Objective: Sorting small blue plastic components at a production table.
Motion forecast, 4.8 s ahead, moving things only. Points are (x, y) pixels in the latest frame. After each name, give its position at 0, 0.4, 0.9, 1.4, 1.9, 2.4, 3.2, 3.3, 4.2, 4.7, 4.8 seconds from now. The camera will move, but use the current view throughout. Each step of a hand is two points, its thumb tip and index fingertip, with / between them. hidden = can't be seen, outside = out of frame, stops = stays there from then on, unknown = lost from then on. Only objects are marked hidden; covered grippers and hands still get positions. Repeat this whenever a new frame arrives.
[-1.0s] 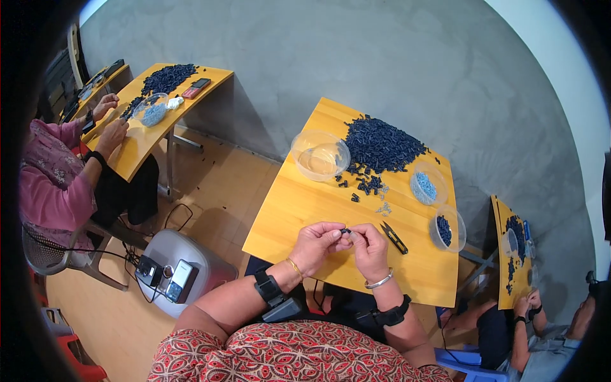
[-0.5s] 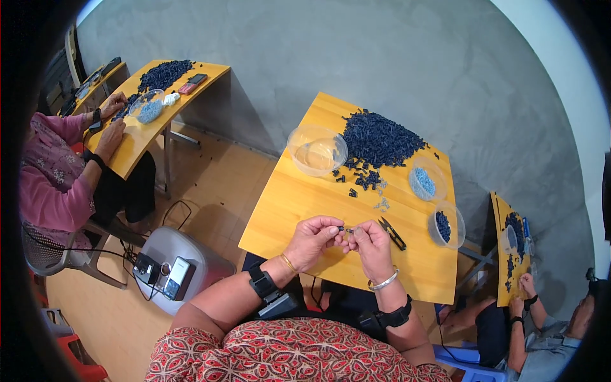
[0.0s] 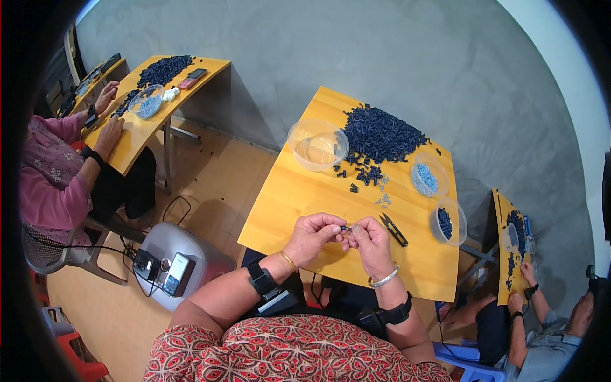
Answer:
small dark blue plastic component: (344, 228) (344, 230) (345, 233) (344, 224) (342, 223) (337, 237) hidden hidden hidden (330, 203) (332, 214)
left hand: (336, 229)/(341, 225) (335, 230)/(342, 227) (337, 232)/(344, 232) (335, 224)/(341, 220) (331, 223)/(338, 219) (333, 238)/(334, 234) (326, 242)/(328, 240) (326, 242)/(327, 243) (325, 243)/(325, 243) (331, 210)/(331, 214) (331, 220)/(334, 223)
right hand: (353, 228)/(350, 232) (351, 229)/(349, 234) (349, 231)/(349, 237) (350, 225)/(348, 227) (350, 230)/(353, 225) (339, 241)/(340, 240) (336, 227)/(333, 220) (335, 230)/(333, 225) (327, 231)/(327, 234) (351, 234)/(353, 225) (359, 244)/(365, 233)

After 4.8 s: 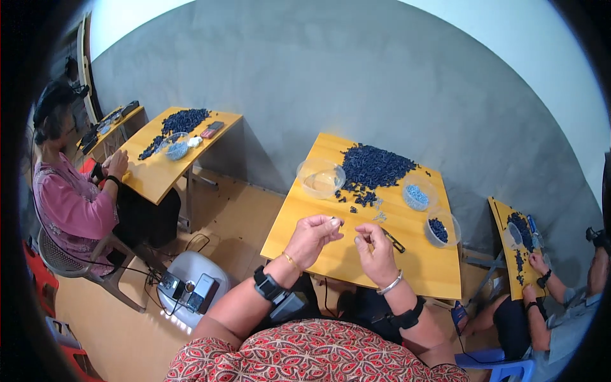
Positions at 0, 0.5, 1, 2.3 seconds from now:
small dark blue plastic component: (333, 219) (346, 237) (347, 250) (345, 246)
left hand: (333, 223)/(335, 226) (337, 236)/(343, 240) (338, 249)/(343, 255) (336, 248)/(341, 253)
right hand: (357, 240)/(360, 231) (349, 244)/(351, 237) (353, 253)/(352, 248) (352, 249)/(352, 242)

